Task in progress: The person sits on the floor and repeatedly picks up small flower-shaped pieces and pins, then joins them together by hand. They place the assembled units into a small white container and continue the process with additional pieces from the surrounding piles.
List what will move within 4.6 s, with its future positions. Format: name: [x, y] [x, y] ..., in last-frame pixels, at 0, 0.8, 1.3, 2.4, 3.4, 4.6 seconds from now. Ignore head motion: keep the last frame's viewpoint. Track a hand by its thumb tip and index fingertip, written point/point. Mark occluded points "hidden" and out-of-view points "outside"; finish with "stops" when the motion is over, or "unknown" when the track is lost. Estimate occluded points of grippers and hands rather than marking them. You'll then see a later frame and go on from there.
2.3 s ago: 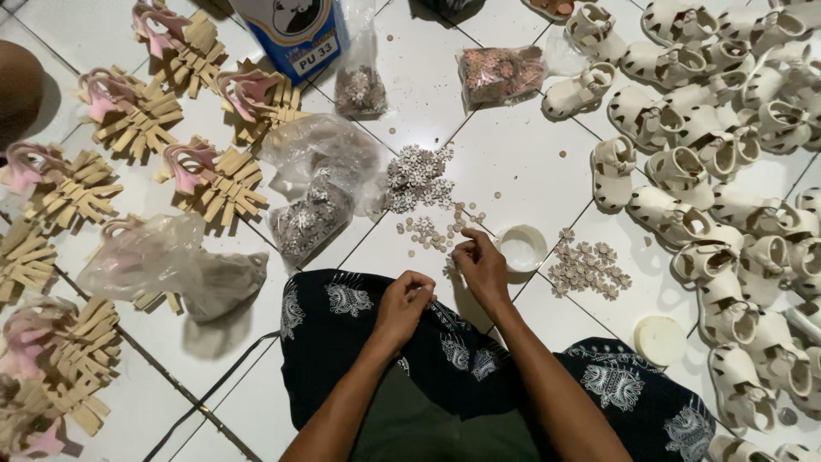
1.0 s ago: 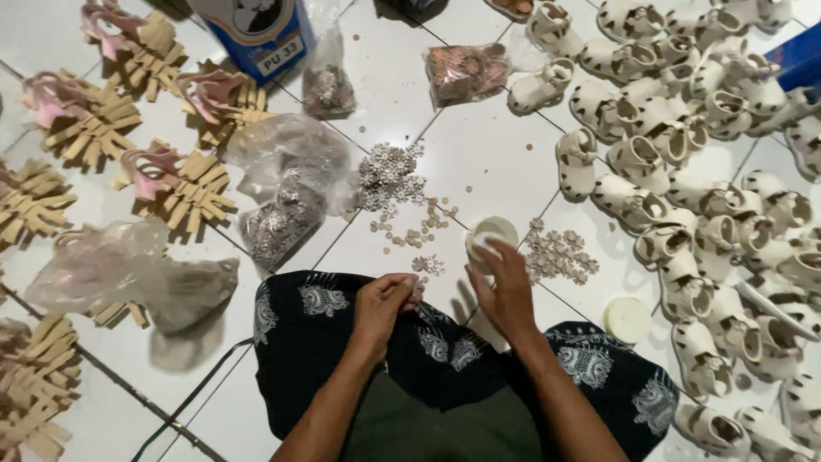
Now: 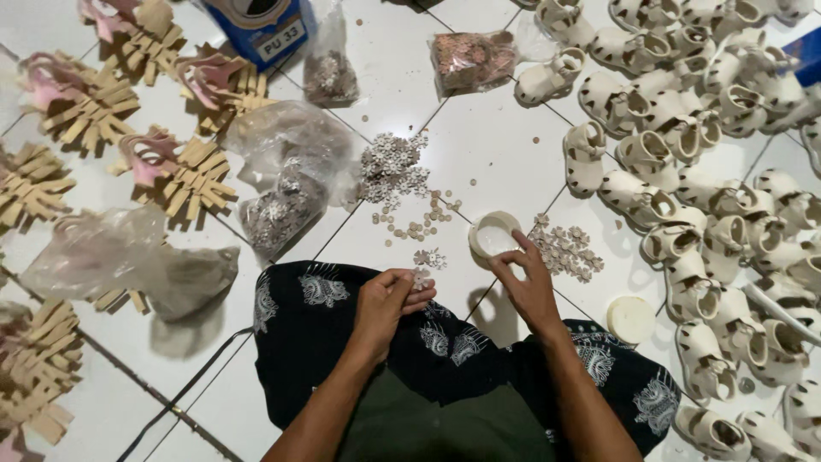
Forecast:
small flower-shaped piece: [421, 277] [433, 274] [434, 276] [393, 290] [435, 271] [453, 276]
left hand: [407, 274]/[420, 278] [428, 275]/[438, 274] [430, 278]/[438, 276] [381, 288]/[395, 289] [424, 263]/[437, 266] [439, 271]/[452, 280]
right hand: [493, 261]/[495, 263] [449, 304]/[439, 276] [447, 305]/[437, 275] [441, 243]/[443, 226] [479, 274]/[491, 245] [474, 266]/[485, 241]

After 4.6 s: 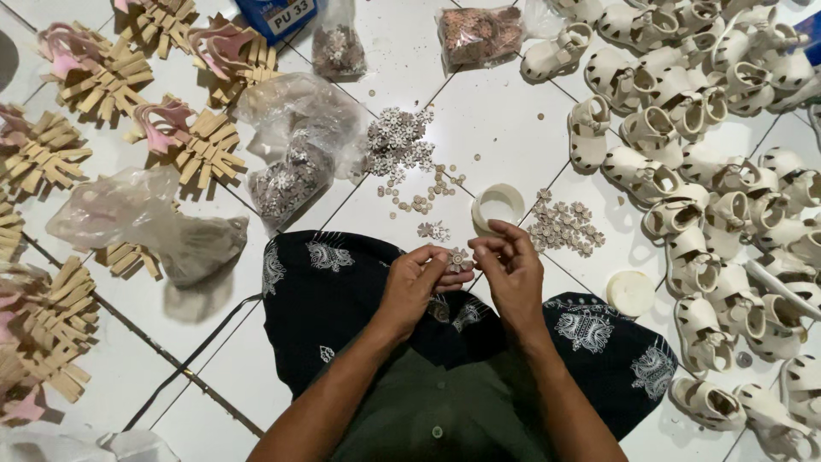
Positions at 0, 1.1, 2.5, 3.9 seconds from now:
left hand: [444, 254]/[457, 264] [434, 251]/[459, 268] [426, 282]/[429, 275] [388, 268]/[398, 276]
right hand: [479, 249]/[490, 225] [463, 268]/[479, 237] [585, 251]/[603, 246] [412, 211]/[411, 183]

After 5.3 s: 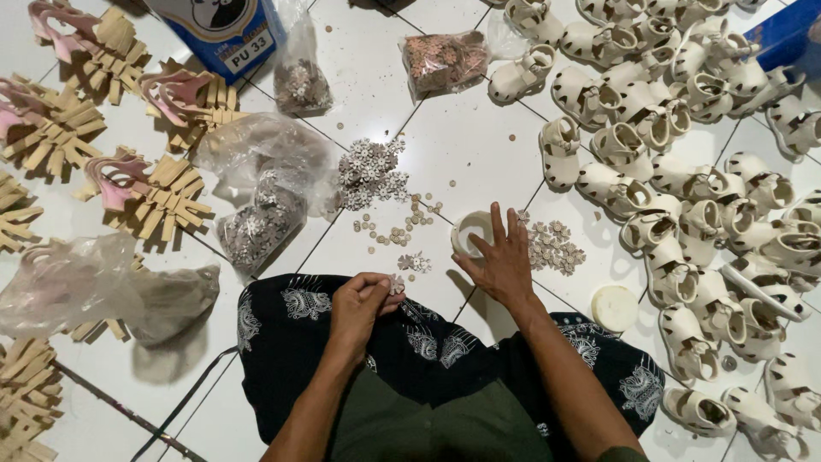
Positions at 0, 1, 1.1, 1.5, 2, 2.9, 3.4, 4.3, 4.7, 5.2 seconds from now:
small flower-shaped piece: [395, 284] [417, 269] [418, 269] [419, 271] [417, 275] [394, 280] [408, 277] [417, 283] [419, 263] [413, 268]
left hand: [386, 282]/[392, 281] [410, 269]/[422, 269] [411, 269]/[423, 269] [412, 271]/[424, 269] [404, 273]/[415, 273] [384, 280]/[395, 279] [395, 277]/[405, 275] [411, 282]/[420, 279] [403, 263]/[415, 262] [398, 265]/[411, 267]
right hand: [456, 259]/[472, 241] [432, 293]/[422, 270] [432, 293]/[422, 270] [432, 297]/[424, 273] [453, 297]/[455, 277] [467, 253]/[483, 236] [475, 268]/[487, 259] [437, 307]/[423, 285] [449, 271]/[456, 246] [435, 212]/[436, 197]

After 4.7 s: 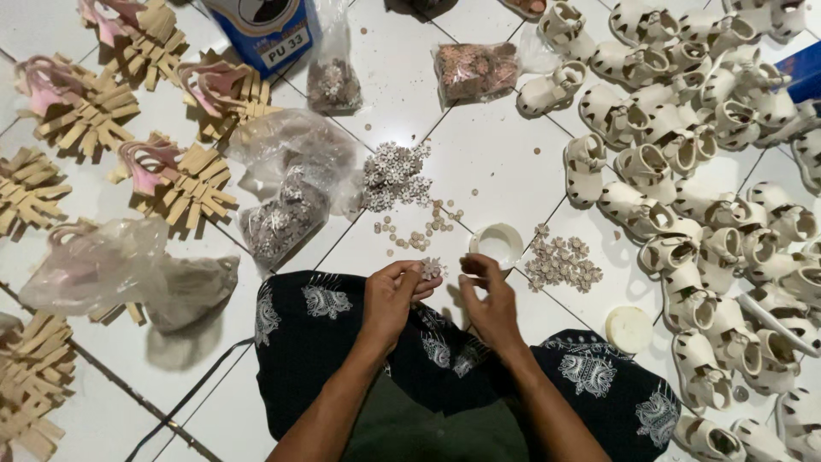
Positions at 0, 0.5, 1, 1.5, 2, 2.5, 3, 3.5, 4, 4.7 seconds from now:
small flower-shaped piece: [431, 268] [426, 273] [441, 271] [457, 280] [465, 281] [470, 286] [472, 290] [470, 295] [466, 303] [457, 298]
left hand: [416, 267]/[427, 267] [411, 268]/[423, 272] [427, 267]/[440, 270] [443, 276]/[456, 277] [453, 278]/[464, 276] [456, 281]/[469, 284] [461, 288]/[473, 289] [457, 287]/[471, 291] [463, 298]/[465, 299] [441, 280]/[461, 294]
right hand: [461, 278]/[469, 254] [449, 219]/[451, 204] [470, 257]/[484, 233] [483, 297]/[506, 264] [479, 288]/[500, 260] [496, 284]/[514, 256] [479, 293]/[500, 261] [486, 292]/[499, 265] [476, 298]/[488, 271] [470, 298]/[483, 269]

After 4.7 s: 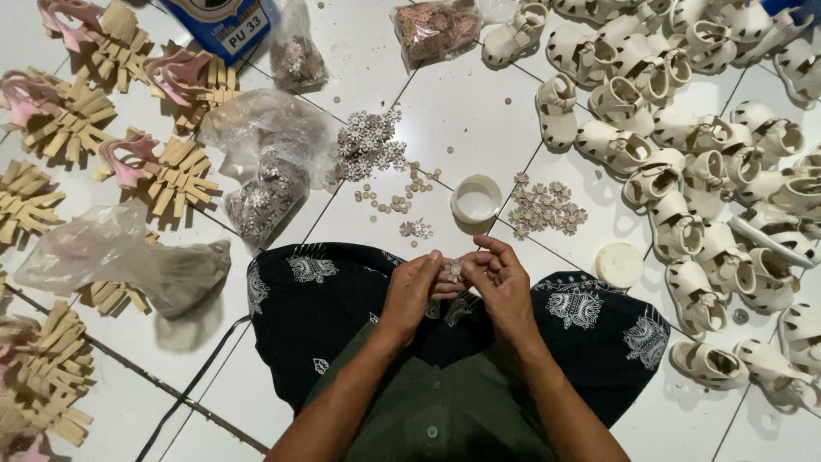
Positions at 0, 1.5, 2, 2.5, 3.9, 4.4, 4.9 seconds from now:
small flower-shaped piece: [453, 271] [451, 280] [514, 245] hidden hidden hidden hidden
small flower-shaped piece: [414, 228] [414, 228] [414, 228] [414, 228] [433, 244] [466, 271] [462, 284]
left hand: [434, 254]/[456, 267] [448, 279]/[452, 283] [444, 283]/[440, 266] [418, 267]/[419, 282] [419, 255]/[417, 242] [421, 235]/[422, 218] [418, 241]/[423, 223]
right hand: [464, 268]/[475, 239] [462, 279]/[471, 250] [516, 244]/[529, 226] [575, 242]/[588, 228] [444, 252]/[449, 223] [474, 273]/[485, 247] [471, 290]/[482, 261]

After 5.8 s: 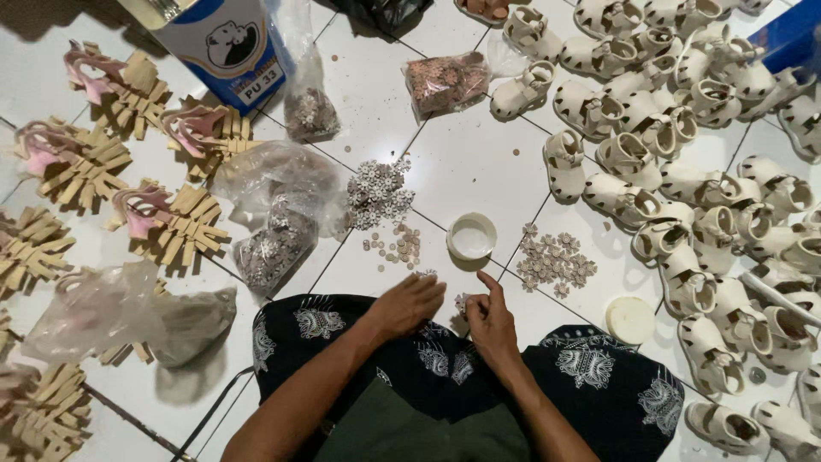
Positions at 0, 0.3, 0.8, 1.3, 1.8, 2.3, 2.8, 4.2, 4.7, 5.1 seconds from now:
round white jar lid: [629, 320] [629, 320] [629, 320] [629, 320] [629, 320] [600, 263] [446, 278] [440, 305] [606, 285] hidden
small flower-shaped piece: [462, 304] [470, 297] [451, 285] [423, 289] [411, 310] hidden hidden hidden [407, 266] [417, 265]
left hand: [426, 310]/[439, 287] [412, 271]/[417, 252] [452, 286]/[445, 285] [418, 291]/[421, 289] [400, 307]/[403, 304] [418, 270]/[425, 276] [420, 236]/[440, 239] [409, 262]/[418, 269] [400, 264]/[407, 265] [404, 261]/[411, 260]
right hand: [471, 300]/[480, 273] [480, 297]/[491, 270] [462, 287]/[475, 255] [486, 277]/[477, 265] [637, 292]/[658, 269] [568, 294]/[624, 230] [447, 311]/[443, 282] [431, 349]/[452, 258] [578, 300]/[633, 246] [580, 266]/[603, 241]

